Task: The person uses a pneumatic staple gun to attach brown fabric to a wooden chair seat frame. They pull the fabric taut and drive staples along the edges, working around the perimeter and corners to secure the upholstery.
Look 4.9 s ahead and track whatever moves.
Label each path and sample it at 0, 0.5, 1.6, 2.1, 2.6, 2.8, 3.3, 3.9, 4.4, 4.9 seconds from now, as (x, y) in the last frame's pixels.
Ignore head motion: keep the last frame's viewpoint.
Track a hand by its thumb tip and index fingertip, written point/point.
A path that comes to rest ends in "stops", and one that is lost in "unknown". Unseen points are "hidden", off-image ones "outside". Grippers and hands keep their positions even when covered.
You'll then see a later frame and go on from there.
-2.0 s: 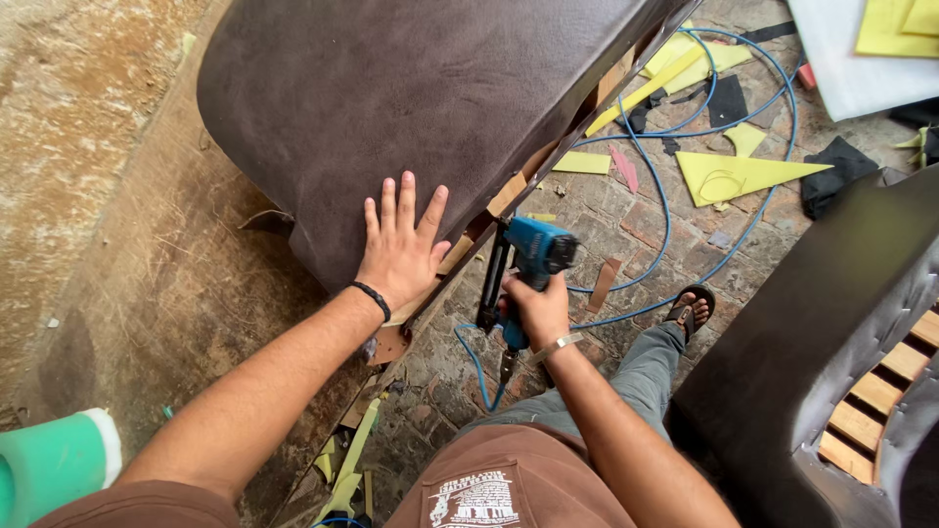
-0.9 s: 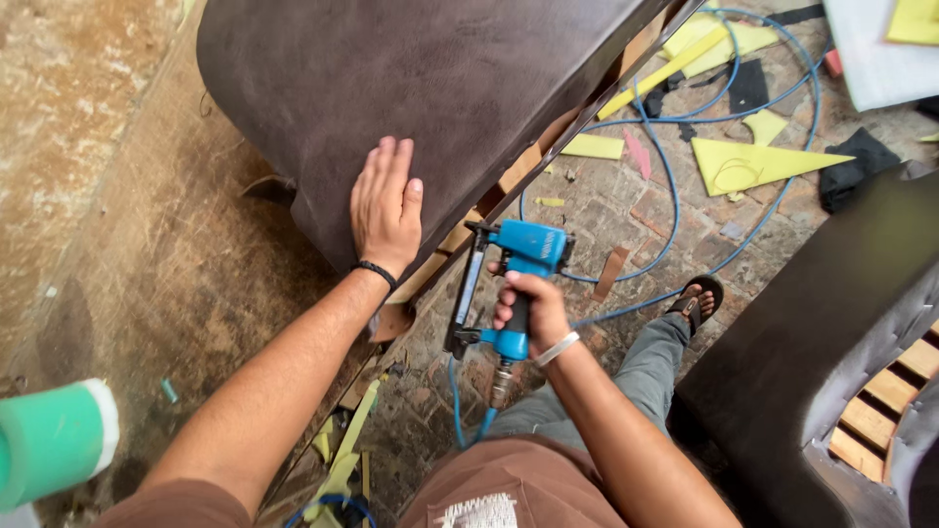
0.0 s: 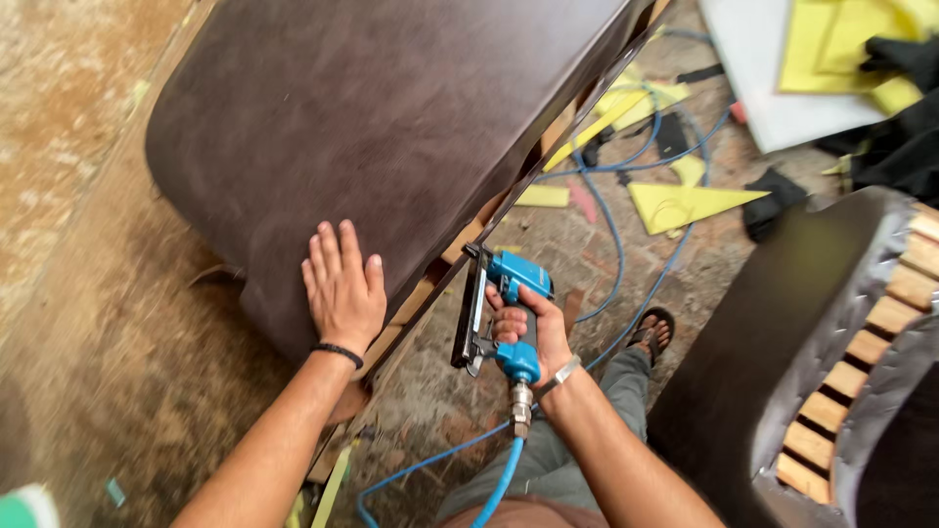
blue pneumatic staple gun: (508, 301) (541, 234) (505, 260) (514, 240) (556, 234) (574, 198) (550, 204) (580, 249) (623, 200) (635, 208)
left hand: (379, 250)/(345, 214) (484, 194)/(481, 137) (458, 186)/(471, 135) (457, 186)/(473, 137) (452, 181)/(468, 144) (452, 181)/(470, 149) (449, 184)/(465, 156) (371, 229)/(357, 205) (550, 141)/(537, 87) (535, 143)/(568, 91)
right hand: (525, 283)/(497, 291) (564, 221)/(532, 225) (514, 242)/(490, 256) (510, 239)/(499, 254) (551, 241)/(538, 243) (552, 244)/(562, 213) (577, 225)/(553, 185) (591, 279)/(605, 241) (609, 189)/(599, 198) (662, 197)/(624, 196)

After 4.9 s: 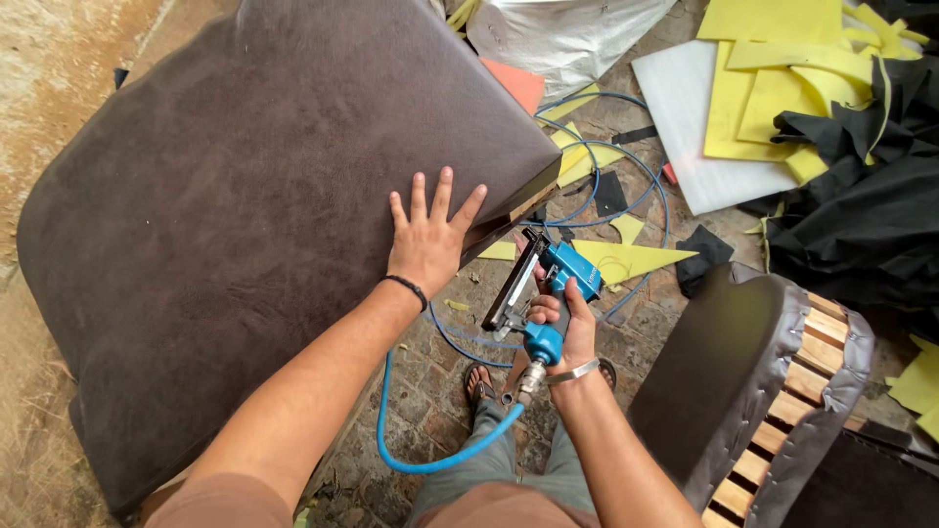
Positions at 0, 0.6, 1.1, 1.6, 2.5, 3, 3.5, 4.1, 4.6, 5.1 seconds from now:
blue pneumatic staple gun: (550, 286) (536, 256) (574, 231) (505, 272) (467, 305) (467, 299) (475, 291) (507, 276) (519, 261) (516, 264)
left hand: (456, 228)/(481, 184) (458, 227)/(478, 177) (457, 226)/(477, 178) (461, 220)/(483, 174) (426, 175)/(454, 143) (425, 176)/(449, 145) (424, 178)/(448, 142) (425, 208)/(445, 183) (431, 208)/(448, 187) (434, 213)/(450, 189)
right hand: (573, 277)/(540, 274) (527, 256)/(517, 250) (565, 224)/(553, 221) (531, 261)/(500, 258) (487, 287)/(457, 297) (472, 288)/(449, 304) (464, 289)/(451, 297) (520, 324)/(519, 259) (541, 296)/(532, 246) (539, 300)/(531, 247)

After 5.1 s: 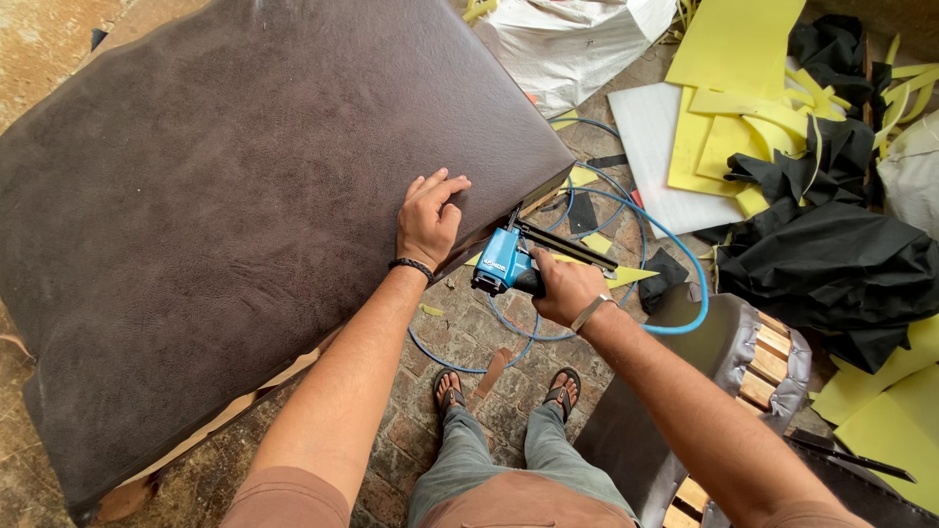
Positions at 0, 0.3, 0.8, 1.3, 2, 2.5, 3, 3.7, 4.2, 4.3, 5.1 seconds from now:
blue pneumatic staple gun: (521, 263) (525, 281) (527, 357) (487, 390) (387, 427) (299, 483) (327, 443) (439, 475) (502, 502) (470, 488) (464, 435)
chair frame covered in brown leather: (271, 213) (271, 213) (271, 213) (271, 213) (271, 213) (271, 213) (271, 213) (371, 261) (346, 350) (324, 351) (318, 329)
left hand: (451, 205)/(468, 184) (449, 206)/(466, 187) (430, 231)/(441, 202) outside/(342, 520) (348, 494)/(351, 474) (241, 510)/(260, 474) (142, 463)/(145, 439) (285, 365)/(252, 345) (369, 474)/(394, 473) (380, 460)/(396, 464) (391, 458)/(405, 407)
right hand: (541, 299)/(536, 248) (546, 323)/(541, 267) (547, 397)/(544, 348) (506, 417)/(497, 374) (402, 466)/(396, 419) (322, 513)/(322, 474) (345, 476)/(340, 430) (430, 505)/(445, 497) (471, 508)/(476, 517) (429, 508)/(442, 497) (431, 450)/(444, 446)

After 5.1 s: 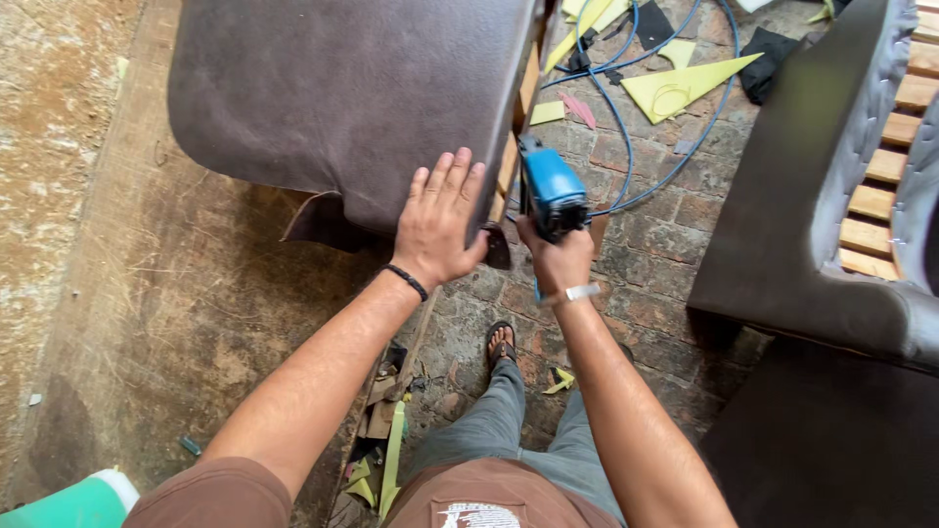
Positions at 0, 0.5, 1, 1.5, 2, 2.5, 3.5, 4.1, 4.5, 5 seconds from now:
blue pneumatic staple gun: (552, 198) (507, 292) (517, 276) (514, 257) (513, 257) (506, 265) (502, 289) (282, 369) (250, 401) (318, 392)
small green strip of staples: (191, 446) (191, 446) (191, 446) (191, 446) (191, 446) (191, 446) (191, 446) (191, 446) (216, 428) (183, 470)
left hand: (482, 234)/(478, 162) (470, 213)/(465, 146) (470, 206)/(464, 140) (473, 208)/(467, 137) (452, 205)/(461, 132) (453, 194)/(464, 130) (463, 330)/(432, 273) (234, 435)/(223, 440) (238, 416)/(217, 420) (238, 439)/(236, 414)
right hand: (521, 222)/(534, 218) (493, 294)/(484, 282) (500, 276)/(490, 265) (499, 260)/(488, 252) (499, 265)/(487, 255) (497, 275)/(482, 261) (493, 309)/(472, 286) (290, 376)/(277, 369) (261, 407)/(250, 403) (327, 407)/(314, 390)

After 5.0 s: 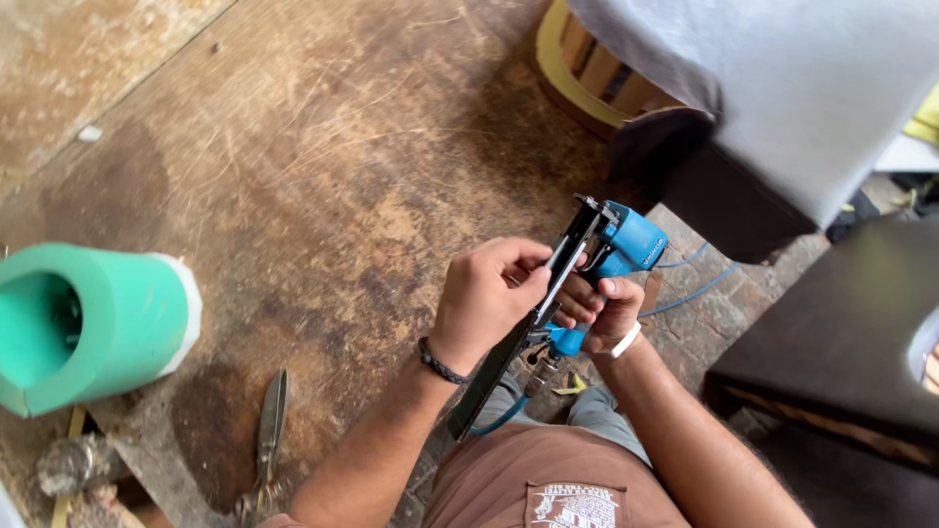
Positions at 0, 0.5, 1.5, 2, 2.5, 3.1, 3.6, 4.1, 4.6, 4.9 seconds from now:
blue pneumatic staple gun: (594, 267) (808, 332) (704, 313) (667, 285) (665, 292) (678, 276) (680, 269) (683, 276) (699, 259) (713, 265)
left hand: (544, 270)/(545, 245) (662, 317)/(671, 321) (681, 207)/(676, 202) (692, 210)/(692, 202) (690, 212)/(677, 211) (693, 187)/(684, 181) (776, 182)/(811, 144) (716, 182)/(760, 152) (744, 130)/(776, 96) (735, 134)/(759, 113)
right hand: (606, 283)/(580, 263) (792, 355)/(776, 322) (701, 318)/(691, 304) (662, 288)/(650, 276) (663, 294)/(650, 279) (673, 277)/(663, 265) (674, 267)/(665, 258) (677, 277)/(664, 267) (695, 259)/(680, 247) (708, 260)/(691, 248)

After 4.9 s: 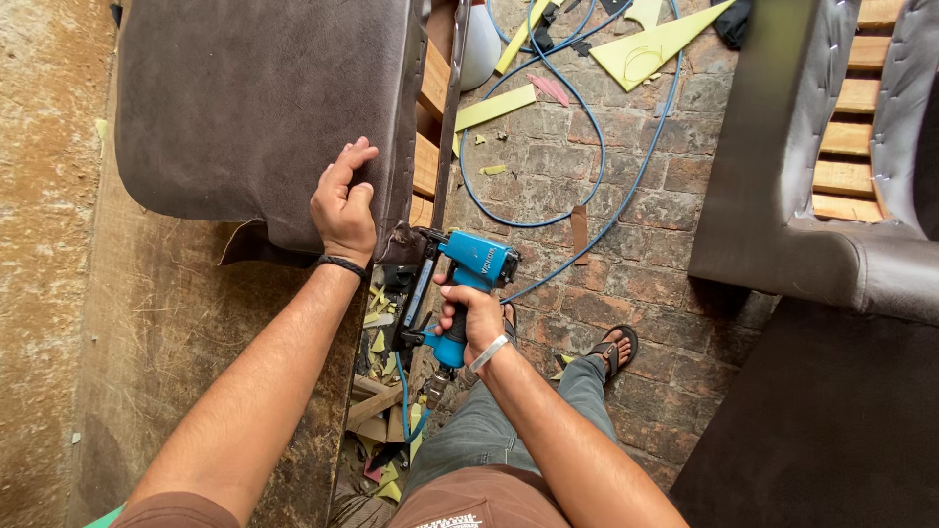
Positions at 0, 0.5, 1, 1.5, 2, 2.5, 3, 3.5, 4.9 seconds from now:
blue pneumatic staple gun: (462, 285) (441, 282) (469, 293) (477, 291) (469, 290) (474, 283) (505, 280) (477, 278) (502, 66)
chair frame covered in brown leather: (271, 103) (271, 103) (271, 103) (271, 103) (271, 103) (271, 103) (271, 103) (271, 103) outside
left hand: (363, 190)/(373, 156) (361, 192)/(372, 157) (363, 191)/(374, 157) (360, 191)/(372, 160) (363, 192)/(375, 157) (364, 192)/(376, 159) (358, 189)/(374, 161) (362, 192)/(375, 168) (251, 91)/(197, 79)
right hand: (445, 289)/(435, 281) (430, 288)/(421, 280) (457, 299)/(446, 291) (465, 298)/(454, 289) (458, 296)/(450, 289) (461, 287)/(455, 282) (491, 286)/(483, 276) (469, 286)/(458, 276) (493, 118)/(520, 36)

